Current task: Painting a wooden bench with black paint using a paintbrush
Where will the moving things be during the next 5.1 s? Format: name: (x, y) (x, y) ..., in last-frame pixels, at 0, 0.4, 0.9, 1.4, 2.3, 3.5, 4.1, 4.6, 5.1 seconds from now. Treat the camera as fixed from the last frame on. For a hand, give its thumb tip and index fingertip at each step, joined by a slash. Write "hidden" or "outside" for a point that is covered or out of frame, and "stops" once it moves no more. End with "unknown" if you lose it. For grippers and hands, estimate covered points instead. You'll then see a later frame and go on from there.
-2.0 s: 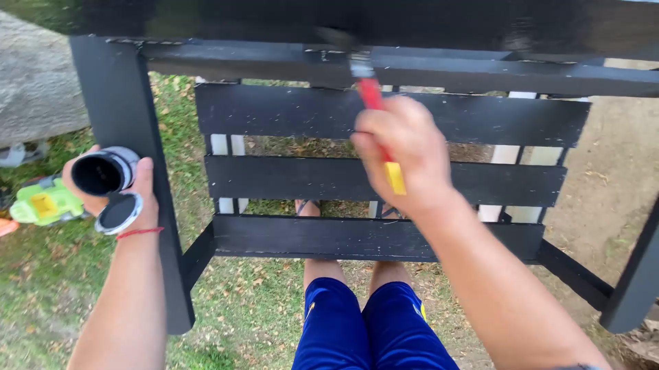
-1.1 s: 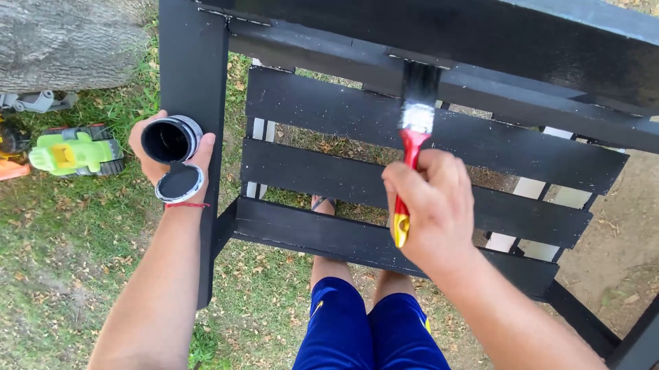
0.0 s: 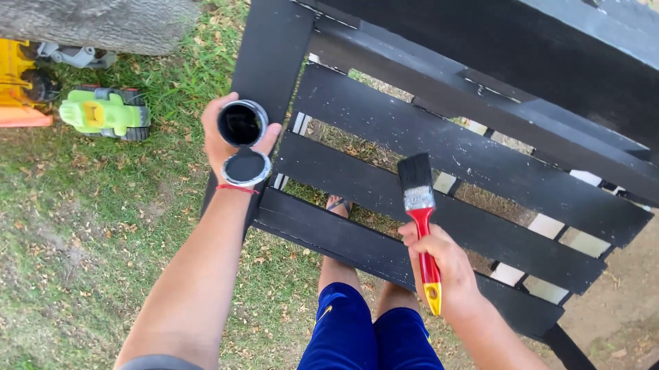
red paintbrush with yellow tip: (422, 226) (385, 219) (476, 177) (331, 41) (379, 71) (274, 92) (258, 34) (305, 25) (334, 47)
left hand: (275, 127)/(235, 99) (278, 128)/(235, 100) (284, 136)/(239, 105) (280, 134)/(242, 103) (278, 130)/(238, 102) (267, 127)/(227, 102) (268, 134)/(221, 112) stops
right hand: (403, 269)/(414, 250) (401, 246)/(369, 253) (476, 189)/(459, 180) (324, 52)/(304, 46) (371, 79)/(352, 88) (277, 102)/(255, 115) (263, 43)/(244, 57) (307, 41)/(300, 56) (335, 51)/(325, 70)

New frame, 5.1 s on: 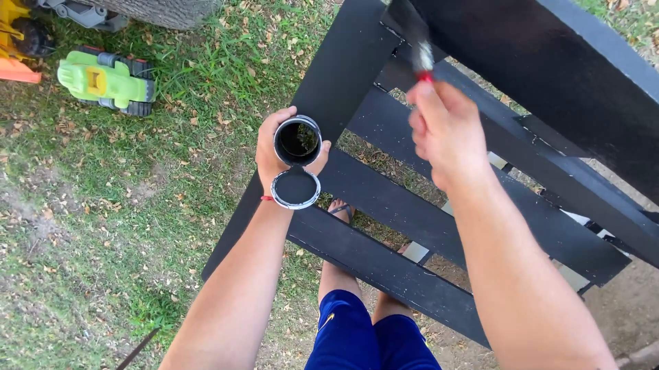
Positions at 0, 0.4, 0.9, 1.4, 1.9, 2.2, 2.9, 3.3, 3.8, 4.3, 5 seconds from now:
red paintbrush with yellow tip: (425, 79) (402, 84) (391, 106) (379, 108) (434, 155) (488, 112) (457, 180) (524, 155) (491, 138) (570, 326) outside
small black paint can with flip lid: (297, 143) (298, 142) (298, 141) (296, 142) (298, 141) (297, 141) (297, 141) (296, 141) (295, 139) (313, 151) outside
left hand: (328, 145)/(289, 117) (328, 147)/(290, 116) (328, 147)/(291, 114) (324, 146)/(289, 115) (328, 143)/(289, 114) (327, 143)/(293, 114) (329, 142)/(295, 112) (324, 139)/(293, 111) (324, 140)/(296, 110) (337, 146)/(317, 130) outside
right hand: (427, 84)/(409, 98) (412, 92)/(391, 106) (384, 110)/(372, 129) (372, 113)/(368, 138) (429, 163)/(424, 182) (490, 123)/(464, 138) (453, 186)/(436, 194) (514, 161)/(495, 166) (487, 146)/(472, 151) (575, 337)/(551, 334) outside

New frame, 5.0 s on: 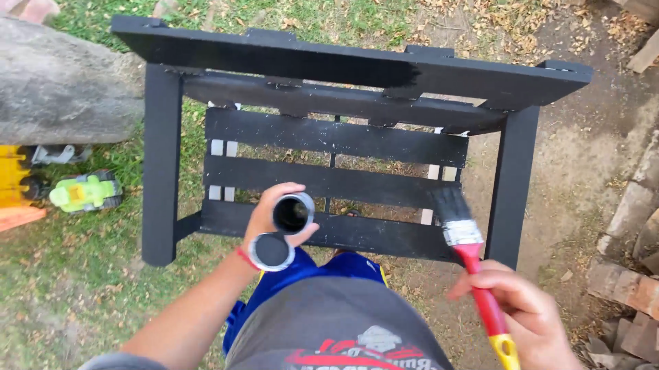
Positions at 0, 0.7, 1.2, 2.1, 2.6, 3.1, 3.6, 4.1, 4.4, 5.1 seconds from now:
red paintbrush with yellow tip: (473, 265) outside outside outside outside outside outside (533, 317) (544, 248) (447, 107)
small black paint can with flip lid: (292, 214) (310, 306) (204, 337) outside outside outside (225, 360) (403, 262) (423, 211) (329, 201)
left hand: (315, 225)/(301, 190) (314, 288)/(312, 260) (207, 342)/(207, 294) outside/(140, 354) outside/(160, 356) outside/(191, 344) outside/(249, 314) (418, 309)/(413, 220) (446, 245)/(430, 178) (349, 224)/(336, 178)
right hand: (473, 307)/(471, 285) outside outside outside outside outside outside (615, 344)/(557, 311) (582, 248)/(556, 242) (458, 115)/(452, 117)

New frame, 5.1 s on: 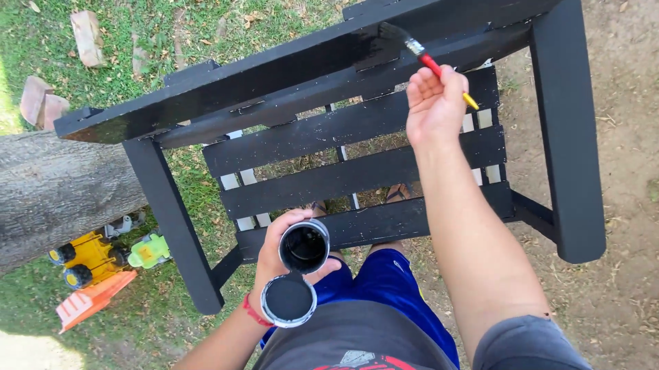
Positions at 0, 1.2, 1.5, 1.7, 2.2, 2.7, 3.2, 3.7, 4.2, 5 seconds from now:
red paintbrush with yellow tip: (427, 62) (440, 48) (430, 78) (453, 35) (536, 59) (383, 100) (608, 50) (386, 85) (531, 49) (439, 43)
small black paint can with flip lid: (305, 248) (286, 238) (279, 237) (280, 236) (286, 234) (286, 236) (290, 237) (286, 239) (279, 244) (279, 245)
left hand: (339, 265)/(305, 218) (321, 258)/(284, 209) (315, 256)/(277, 208) (316, 255)/(278, 205) (321, 253)/(288, 204) (321, 255)/(287, 205) (325, 256)/(293, 207) (320, 261)/(286, 210) (313, 262)/(279, 214) (314, 263)/(282, 215)
right hand: (446, 67)/(439, 72) (458, 55)/(457, 60) (453, 77)/(457, 82) (471, 40)/(467, 44) (547, 73)/(533, 74) (402, 100)/(397, 98) (614, 52)/(604, 46) (385, 95)/(389, 87) (526, 52)/(536, 48) (449, 54)/(448, 56)

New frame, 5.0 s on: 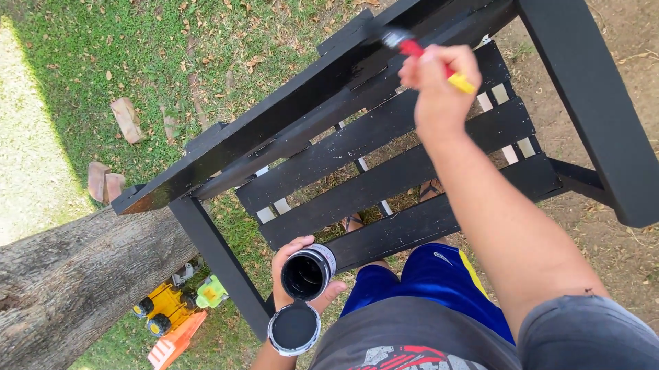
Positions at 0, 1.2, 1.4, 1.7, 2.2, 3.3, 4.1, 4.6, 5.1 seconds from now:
red paintbrush with yellow tip: (412, 49) (384, 137) (384, 140) (364, 111) (441, 100) (406, 91) (471, 63) (355, 126) (387, 96)
small black paint can with flip lid: (307, 273) (304, 275) (299, 281) (293, 289) (290, 287) (293, 283) (298, 287) stops
left hand: (342, 284)/(304, 245) (336, 288)/(299, 249) (331, 291)/(293, 254) (327, 299)/(287, 261) (323, 297)/(284, 259) (326, 294)/(289, 256) (331, 299)/(294, 260) stops
right hand: (425, 57)/(425, 59) (400, 171)/(374, 154) (392, 162)/(383, 160) (373, 116)/(385, 120) (437, 108)/(431, 106) (405, 96)/(402, 98) (459, 75)/(450, 81) (362, 130)/(371, 143) (391, 107)/(382, 118)

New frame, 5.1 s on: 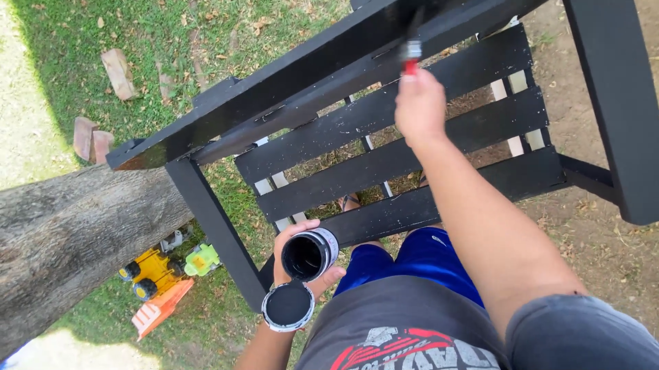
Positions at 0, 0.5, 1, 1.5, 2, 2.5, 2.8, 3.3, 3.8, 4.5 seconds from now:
red paintbrush with yellow tip: (411, 66) (401, 63) (427, 53) (339, 122) (547, 8) (396, 91) (449, 39) (453, 38) (439, 52) (398, 87)
small black paint can with flip lid: (309, 255) (306, 253) (310, 253) (308, 256) (320, 253) (353, 263) (365, 265) (373, 261) (368, 266) (366, 276)
left hand: (341, 270)/(307, 228) (340, 268)/(304, 226) (341, 269)/(304, 226) (342, 269)/(304, 228) (354, 269)/(315, 227) (389, 273)/(343, 233) (404, 275)/(355, 234) (414, 275)/(362, 230) (411, 279)/(356, 236) (409, 288)/(352, 244)
right hand: (413, 78)/(402, 90) (403, 82)/(389, 74) (423, 69)/(407, 69) (353, 124)/(340, 134) (534, 25)/(520, 30) (401, 94)/(403, 97) (455, 46)/(450, 55) (460, 46)/(451, 50) (441, 67)/(442, 79) (403, 85)/(408, 107)

